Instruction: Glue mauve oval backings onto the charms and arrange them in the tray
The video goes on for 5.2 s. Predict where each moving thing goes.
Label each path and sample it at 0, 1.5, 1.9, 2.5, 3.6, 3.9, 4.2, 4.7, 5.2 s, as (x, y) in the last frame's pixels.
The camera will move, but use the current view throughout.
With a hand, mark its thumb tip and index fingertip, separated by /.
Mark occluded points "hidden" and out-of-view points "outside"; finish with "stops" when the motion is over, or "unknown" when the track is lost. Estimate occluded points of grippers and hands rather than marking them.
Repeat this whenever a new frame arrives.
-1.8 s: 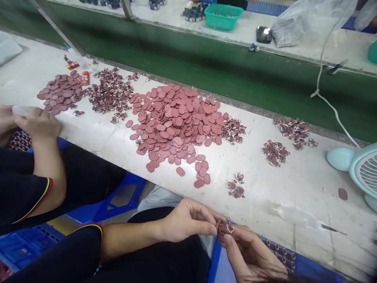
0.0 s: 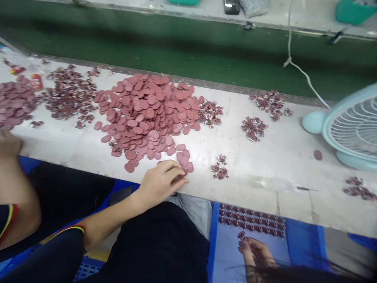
mauve oval backing: (241, 234) (213, 231) (214, 232) (223, 237) (218, 235) (240, 253) (213, 226) (201, 207) (197, 197)
maroon and silver charm: (244, 239) (217, 234) (219, 234) (258, 220) (254, 192) stops
left hand: (183, 177)/(184, 176) (170, 172)/(172, 168) (169, 171)/(171, 167) (175, 170)/(181, 169) (173, 173)/(177, 167) (193, 215)/(192, 215) (210, 233)/(209, 226) (197, 214)/(197, 211) (194, 202)/(189, 205)
right hand: (241, 238)/(244, 241) (212, 227)/(210, 229) (215, 230)/(214, 232) (255, 221)/(251, 217) (213, 229)/(216, 235) (239, 248)/(240, 248) (216, 223)/(218, 219) (201, 207)/(200, 206) (196, 203)/(194, 203)

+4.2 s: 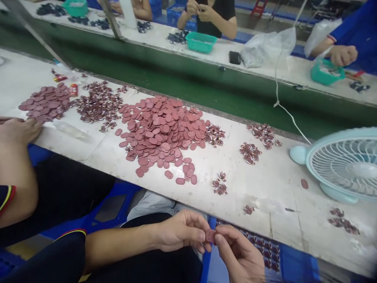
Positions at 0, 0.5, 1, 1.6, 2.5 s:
mauve oval backing: (211, 236) (201, 215) (198, 206) (195, 204) (189, 204)
left hand: (209, 238)/(206, 236) (198, 220)/(196, 220) (197, 208)/(189, 214) (197, 204)/(190, 211) (187, 205)/(198, 202)
right hand: (214, 231)/(216, 230) (202, 216)/(200, 216) (196, 212)/(194, 212) (192, 210)/(198, 205) (224, 182)/(223, 183)

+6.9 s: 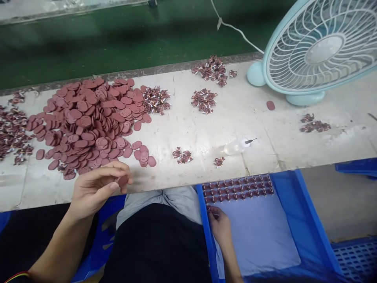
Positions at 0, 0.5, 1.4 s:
mauve oval backing: (123, 181) (113, 179) (165, 192)
clear needle-tip glue bottle: (234, 147) (234, 147) (237, 156)
left hand: (121, 180)/(123, 175) (109, 175)/(112, 167) (158, 199)/(169, 186)
right hand: (206, 206)/(207, 208) (214, 210)/(216, 212) (239, 156)/(227, 152)

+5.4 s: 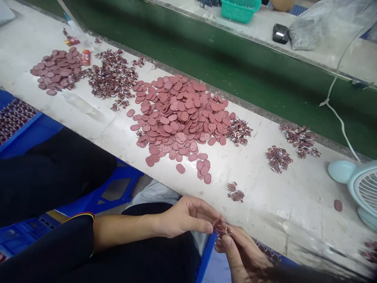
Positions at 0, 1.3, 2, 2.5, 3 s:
mauve oval backing: (219, 226) hidden (210, 247) (208, 243) (218, 246)
mauve oval backing: (200, 175) hidden (207, 183) (199, 185) (192, 181)
maroon and silver charm: (225, 230) hidden (211, 249) (210, 245) (218, 245)
left hand: (215, 235)/(218, 220) (206, 194)/(208, 191) (210, 187)/(205, 186) (208, 188)/(200, 182) (188, 183)/(200, 173)

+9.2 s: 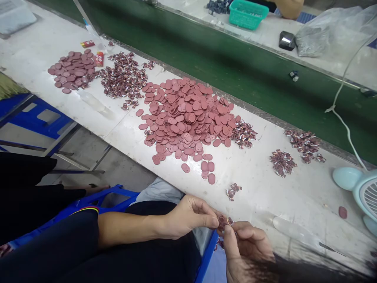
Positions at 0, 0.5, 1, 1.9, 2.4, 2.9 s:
mauve oval backing: (221, 223) (218, 245) (216, 258) (204, 251) (205, 251) (211, 252)
mauve oval backing: (211, 178) (211, 178) (211, 178) (211, 181) (209, 190) (210, 194)
maroon and silver charm: (228, 223) (222, 248) (218, 261) (205, 254) (206, 253) (211, 252)
left hand: (223, 227)/(216, 225) (216, 208)/(217, 204) (209, 186)/(209, 185) (209, 184)/(209, 179) (206, 194)/(205, 189) (208, 198)/(206, 190)

